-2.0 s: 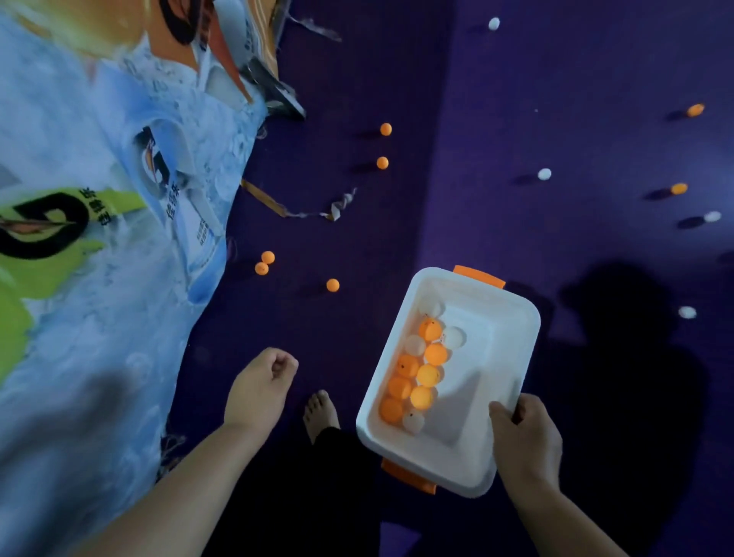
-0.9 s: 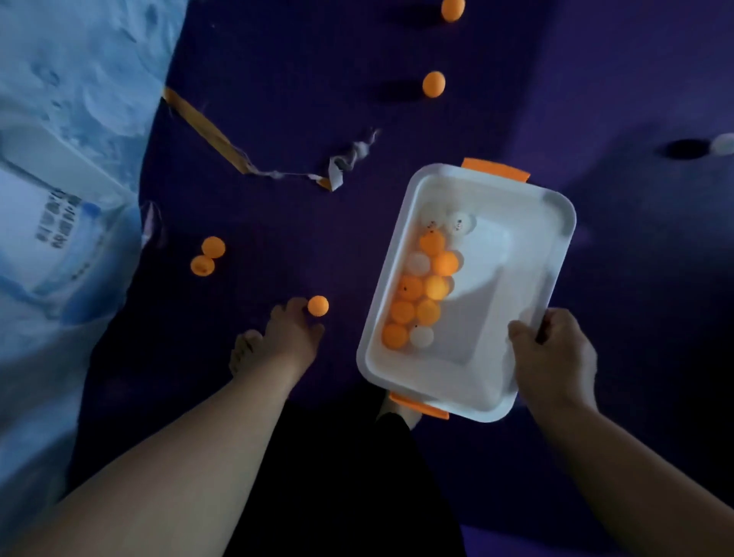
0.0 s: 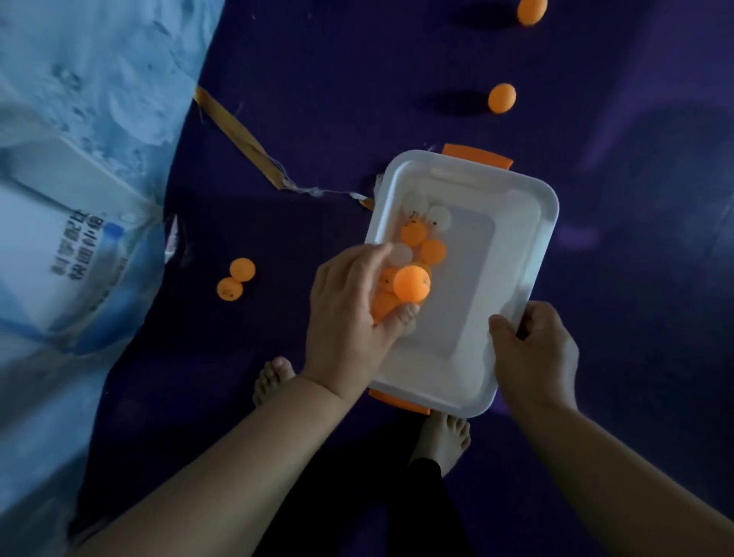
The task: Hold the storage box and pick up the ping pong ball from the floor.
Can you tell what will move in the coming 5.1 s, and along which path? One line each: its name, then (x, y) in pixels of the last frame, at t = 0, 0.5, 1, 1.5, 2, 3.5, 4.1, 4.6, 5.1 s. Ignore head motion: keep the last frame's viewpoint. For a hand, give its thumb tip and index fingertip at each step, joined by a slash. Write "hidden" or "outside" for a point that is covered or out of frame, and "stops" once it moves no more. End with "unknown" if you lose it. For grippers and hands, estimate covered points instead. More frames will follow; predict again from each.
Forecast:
white storage box with orange latches: (456, 283) (375, 255) (380, 256) (391, 264) (584, 276) (730, 60) (715, 51) outside outside
orange ping pong ball: (412, 284) (386, 313) (361, 315) (377, 324) (538, 354) (660, 105) hidden hidden hidden
orange ping pong ball: (229, 288) (229, 288) (249, 274) (279, 252) hidden hidden hidden hidden hidden
orange ping pong ball: (242, 270) (242, 270) (242, 270) (293, 232) hidden hidden hidden hidden hidden
orange ping pong ball: (531, 10) (531, 10) (531, 10) (531, 10) (531, 10) (531, 10) (531, 10) outside hidden
left hand: (413, 295)/(384, 245) (243, 290)/(213, 274) (228, 286)/(215, 258) (305, 233)/(286, 223) (691, 225)/(588, 167) (544, 73)/(537, 62) outside outside outside
right hand: (498, 313)/(504, 314) (423, 278)/(428, 276) (427, 280)/(432, 282) (440, 290)/(445, 290) (680, 323)/(682, 334) outside outside outside outside

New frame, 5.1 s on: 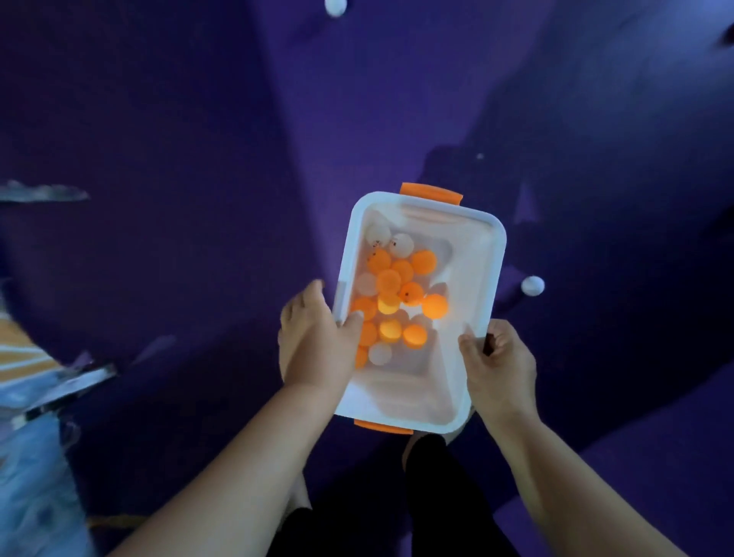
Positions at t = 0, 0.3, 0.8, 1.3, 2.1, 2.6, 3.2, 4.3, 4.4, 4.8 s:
white storage box with orange latches: (417, 311) (477, 254) (478, 216) (504, 192) outside outside outside hidden hidden hidden
white ping pong ball: (532, 286) (532, 286) (532, 286) (591, 210) outside outside outside hidden hidden hidden
white ping pong ball: (335, 6) (335, 6) (335, 6) (335, 6) (335, 6) (335, 6) outside hidden hidden hidden
left hand: (352, 310)/(321, 286) (405, 250)/(394, 252) (432, 220)/(421, 213) (450, 200)/(441, 200) outside outside outside unknown
right hand: (466, 328)/(467, 339) (529, 280)/(531, 299) (528, 292)/(537, 270) (593, 203)/(602, 187) outside outside outside unknown

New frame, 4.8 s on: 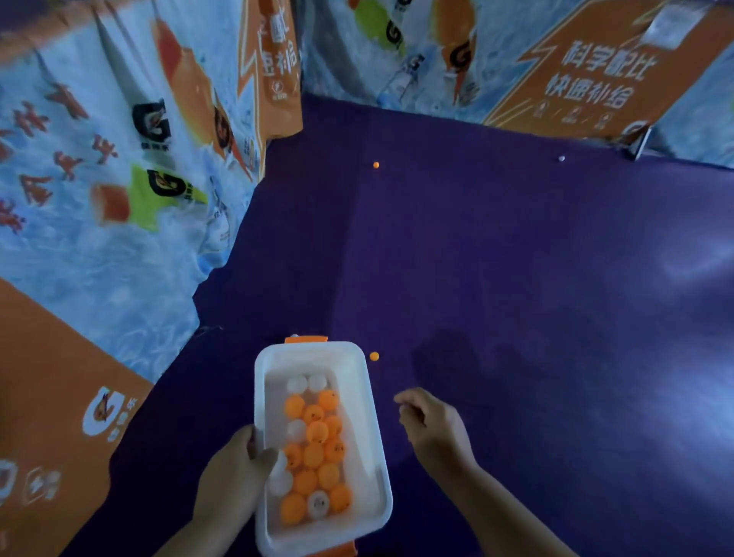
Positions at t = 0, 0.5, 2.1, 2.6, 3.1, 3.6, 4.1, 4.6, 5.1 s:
white storage box with orange latches: (321, 446) (344, 311) hidden (224, 330) (249, 309) (282, 222) (369, 132) (403, 90) (438, 67)
orange ping pong ball: (374, 356) (374, 356) hidden hidden (285, 299) hidden hidden hidden hidden
white ping pong ball: (294, 338) (294, 338) (294, 338) (289, 341) (271, 295) (281, 218) (370, 129) (405, 90) (445, 71)
left hand: (275, 444)/(270, 447) (314, 315)/(308, 314) unknown
right hand: (405, 408)/(393, 403) (404, 289)/(394, 289) (320, 336)/(321, 335) (285, 340)/(285, 335) (268, 293)/(269, 283) (309, 217)/(312, 207) (390, 136)/(396, 140) (422, 95)/(425, 99) (454, 70)/(457, 71)

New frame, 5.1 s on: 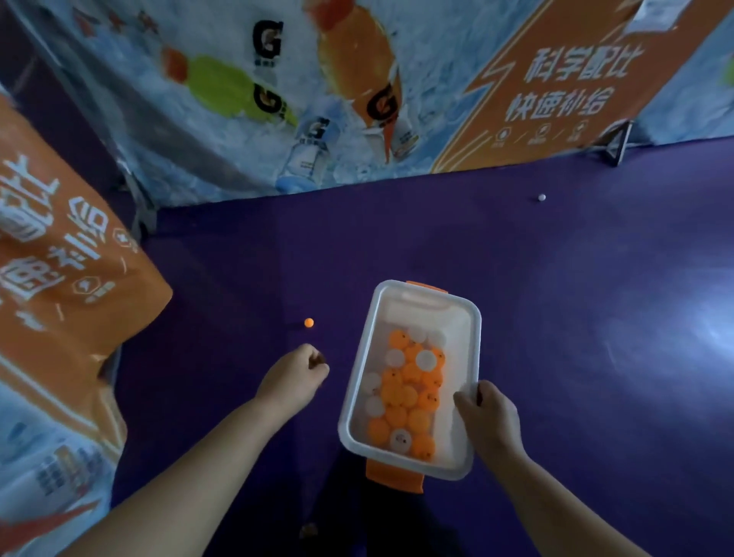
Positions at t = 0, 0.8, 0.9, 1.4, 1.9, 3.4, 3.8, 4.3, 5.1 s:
white storage box with orange latches: (413, 379) (387, 259) (381, 265) (362, 284) (372, 287) (545, 153) (579, 129) (625, 126) (602, 173)
white ping pong ball: (425, 361) (391, 250) (383, 256) hidden hidden hidden hidden hidden hidden
orange ping pong ball: (309, 323) (309, 323) (309, 323) (307, 319) (320, 311) hidden hidden hidden hidden
left hand: (324, 362)/(324, 369) (319, 285)/(319, 286) (318, 293)/(316, 295) (313, 316)/(309, 310) (322, 304)/(318, 300) (528, 119)/(532, 120) (556, 92)/(559, 95) (599, 95)/(601, 98) (572, 157)/(570, 160)
right hand: (460, 397)/(471, 411) (408, 260)/(411, 262) (399, 266)/(402, 269) (375, 289)/(378, 291) (383, 291)/(386, 294) (564, 158)/(564, 161) (594, 134)/(593, 134) (638, 130)/(637, 131) (610, 178)/(609, 177)

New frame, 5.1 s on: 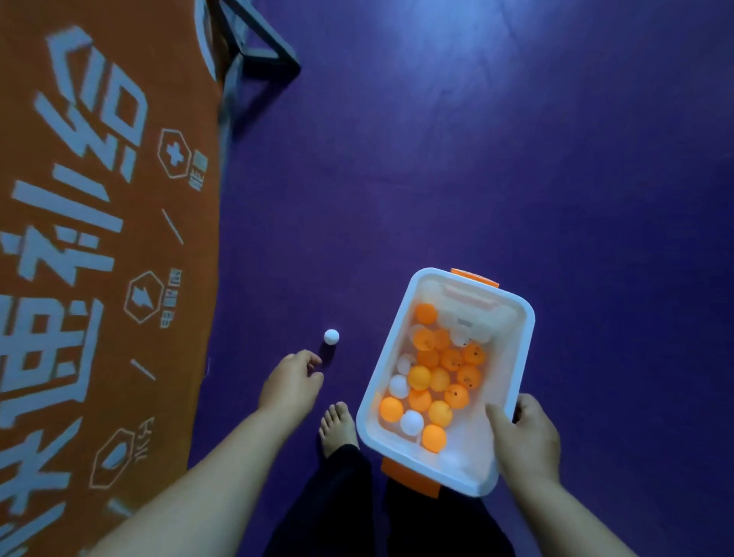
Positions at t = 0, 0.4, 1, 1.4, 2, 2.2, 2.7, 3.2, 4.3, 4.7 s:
white storage box with orange latches: (447, 381) (432, 341) (458, 328) (615, 307) hidden hidden hidden hidden hidden hidden
white ping pong ball: (331, 336) (331, 336) (417, 285) hidden hidden hidden hidden hidden hidden hidden
left hand: (316, 367)/(316, 356) (342, 349)/(333, 323) (427, 292)/(412, 268) (556, 257)/(521, 177) unknown
right hand: (494, 400)/(495, 412) (457, 360)/(458, 368) (489, 351)/(489, 354) (701, 346)/(704, 353) unknown

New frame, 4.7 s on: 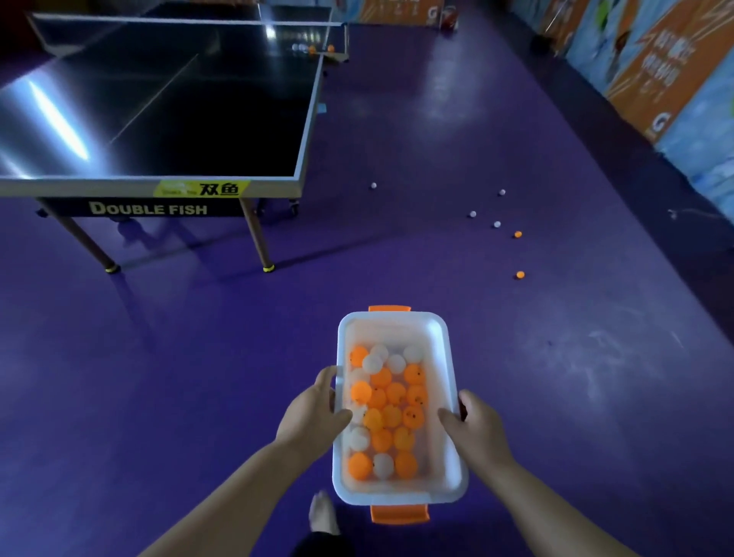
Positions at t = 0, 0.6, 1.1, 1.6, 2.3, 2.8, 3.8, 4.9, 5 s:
white storage box with orange latches: (398, 408) (459, 235) (509, 179) (499, 140) (520, 128) (507, 171) (487, 203) (462, 202) (458, 202)
orange ping pong ball: (520, 274) (520, 274) (520, 274) (520, 274) (520, 274) (520, 274) (515, 254) hidden hidden
left hand: (351, 408)/(341, 367) (431, 223)/(430, 205) (485, 170)/(481, 159) (482, 137)/(474, 137) (505, 124)/(504, 124) (498, 168)/(491, 168) (481, 208)/(480, 203) (460, 205)/(457, 203) (457, 205)/(454, 205)
right hand: (442, 413)/(464, 421) (491, 247)/(493, 253) (533, 186)/(537, 190) (521, 142)/(525, 146) (543, 137)/(542, 140) (543, 190)/(541, 192) (515, 243)/(516, 247) (480, 197)/(481, 198) (488, 204)/(487, 205)

